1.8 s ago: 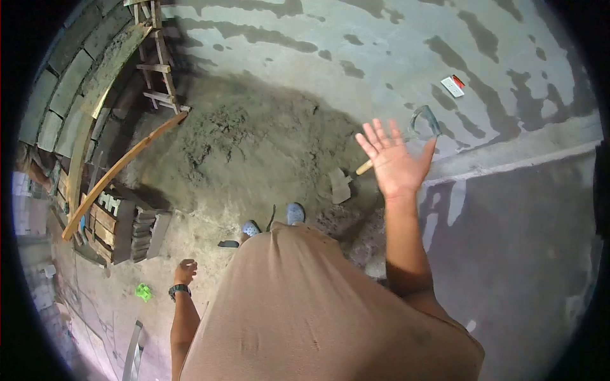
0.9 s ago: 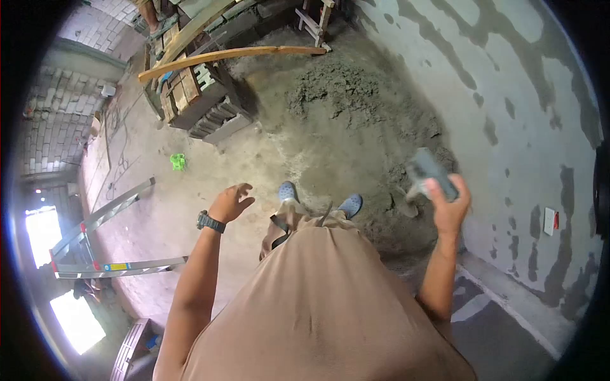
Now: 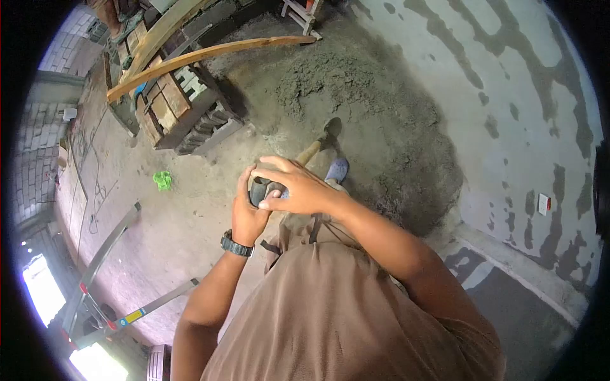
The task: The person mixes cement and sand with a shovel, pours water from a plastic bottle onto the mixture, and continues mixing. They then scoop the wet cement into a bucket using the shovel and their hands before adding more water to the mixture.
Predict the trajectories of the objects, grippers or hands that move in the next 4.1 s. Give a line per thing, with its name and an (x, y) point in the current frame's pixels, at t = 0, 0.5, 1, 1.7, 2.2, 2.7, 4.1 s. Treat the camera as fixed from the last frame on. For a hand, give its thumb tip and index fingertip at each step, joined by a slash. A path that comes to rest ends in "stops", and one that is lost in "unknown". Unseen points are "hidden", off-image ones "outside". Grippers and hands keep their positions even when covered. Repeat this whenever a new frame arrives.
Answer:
shovel with wooden shaft and D-grip: (305, 156) (306, 97) (260, 141) (239, 151) (273, 130) (244, 174) (231, 206)
left hand: (278, 188)/(255, 163) (250, 113)/(239, 107) (194, 170)/(201, 174) (176, 196)/(185, 200) (189, 160)/(196, 169) (198, 243)/(210, 247) (189, 262)/(199, 265)
right hand: (268, 205)/(261, 168) (325, 126)/(328, 133) (295, 130)/(291, 136) (248, 127)/(250, 129) (298, 116)/(297, 119) (246, 149)/(247, 151) (235, 180)/(235, 182)

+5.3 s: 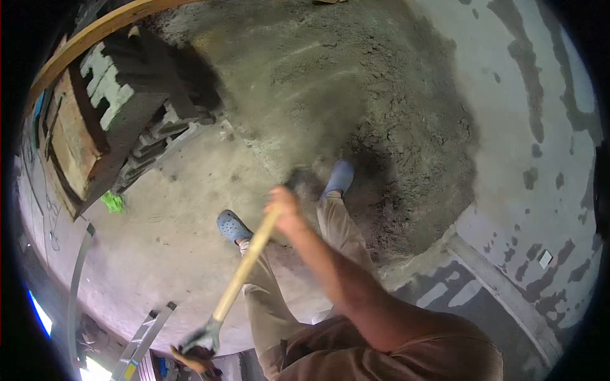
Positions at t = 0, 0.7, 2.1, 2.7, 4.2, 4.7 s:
shovel with wooden shaft and D-grip: (253, 253) (334, 82) (289, 90) (375, 149) (253, 171) (328, 71)
left hand: (174, 346)/(187, 341) (129, 117)/(148, 125) (170, 194)/(196, 207) (149, 216)/(175, 208) (197, 332)/(215, 328) (207, 153)/(236, 171)
right hand: (274, 189)/(274, 190) (368, 59)/(368, 63) (307, 48)/(310, 53) (408, 123)/(408, 128) (263, 108)/(269, 115) (340, 40)/(341, 43)

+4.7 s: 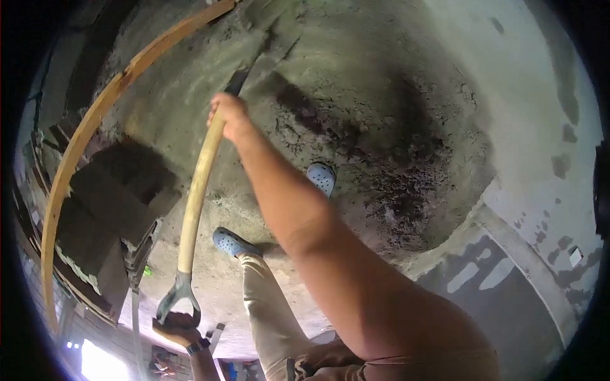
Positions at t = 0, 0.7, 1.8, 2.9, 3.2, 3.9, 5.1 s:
shovel with wooden shaft and D-grip: (203, 171) (313, 285) (379, 164) hidden outside outside (217, 317)
left hand: (149, 316)/(170, 320) (171, 374)/(171, 371) (194, 293)/(168, 269) unknown
right hand: (213, 96)/(216, 99) (390, 189)/(387, 197) (406, 100)/(407, 106) outside outside/(350, 377) (281, 353)/(278, 346) (248, 235)/(249, 237)

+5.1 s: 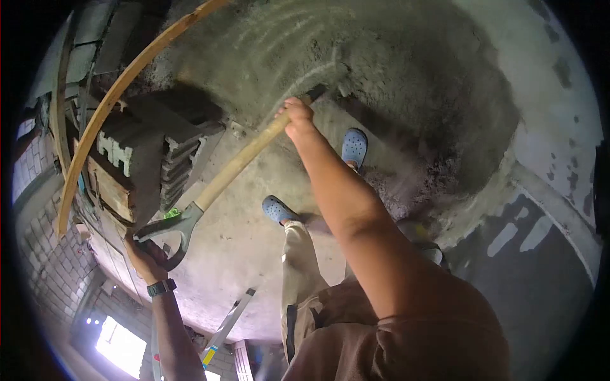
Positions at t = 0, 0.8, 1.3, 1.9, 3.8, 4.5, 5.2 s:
shovel with wooden shaft and D-grip: (245, 158) (239, 254) (245, 138) (563, 141) (485, 337) (557, 289) hidden
left hand: (125, 233)/(145, 239) (215, 343)/(225, 338) (145, 230)/(157, 225) unknown
right hand: (287, 96)/(288, 98) (235, 214)/(239, 215) (272, 83)/(274, 86) (470, 130)/(447, 127) (481, 347)/(482, 342) (518, 374)/(531, 357) unknown

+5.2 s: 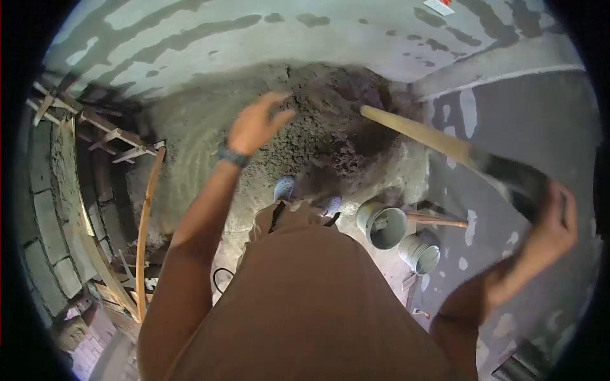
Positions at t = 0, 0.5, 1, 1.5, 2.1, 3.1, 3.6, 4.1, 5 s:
shovel with wooden shaft and D-grip: (419, 133) (360, 139) (361, 165) (399, 182) (401, 163) (370, 136) (373, 139) (452, 192) (500, 180)
dark cement-stained bucket with yellow label: (382, 225) (382, 225) (382, 225) (382, 225) (382, 225) (388, 234) (386, 255) stops
left hand: (290, 118)/(284, 98) (216, 190)/(214, 191) (235, 170)/(235, 169) (377, 207)/(382, 174) (407, 122)/(385, 132) (422, 133)/(412, 135) (418, 150)/(409, 126) (451, 198)/(443, 199) (488, 182)/(489, 179)
right hand: (544, 175)/(544, 175) (357, 176)/(373, 167) (348, 219)/(358, 209) (372, 187)/(371, 185) (392, 251)/(391, 252) (393, 251)/(390, 250) (383, 273)/(381, 274) (449, 225)/(461, 209) (569, 210)/(571, 213)

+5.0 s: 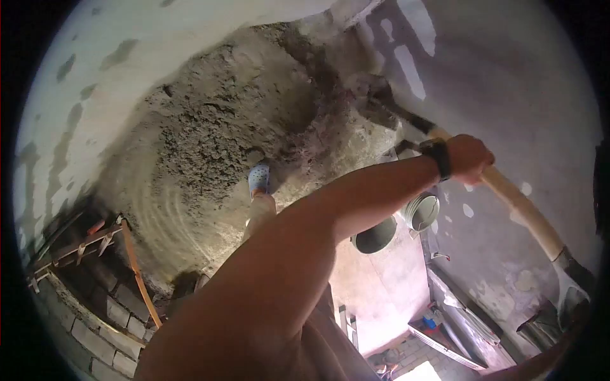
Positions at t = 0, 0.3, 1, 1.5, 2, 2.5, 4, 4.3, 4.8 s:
shovel with wooden shaft and D-grip: (496, 181) (379, 136) (347, 225) (426, 204) (291, 145) (266, 258) (351, 292) (188, 158) (182, 153)
left hand: (473, 174)/(474, 164) (360, 127)/(365, 124) (336, 190)/(333, 188) (403, 179)/(417, 170) (295, 125)/(293, 119) (265, 213)/(261, 211) (331, 251)/(345, 246) (226, 123)/(223, 109) (207, 121)/(205, 116)

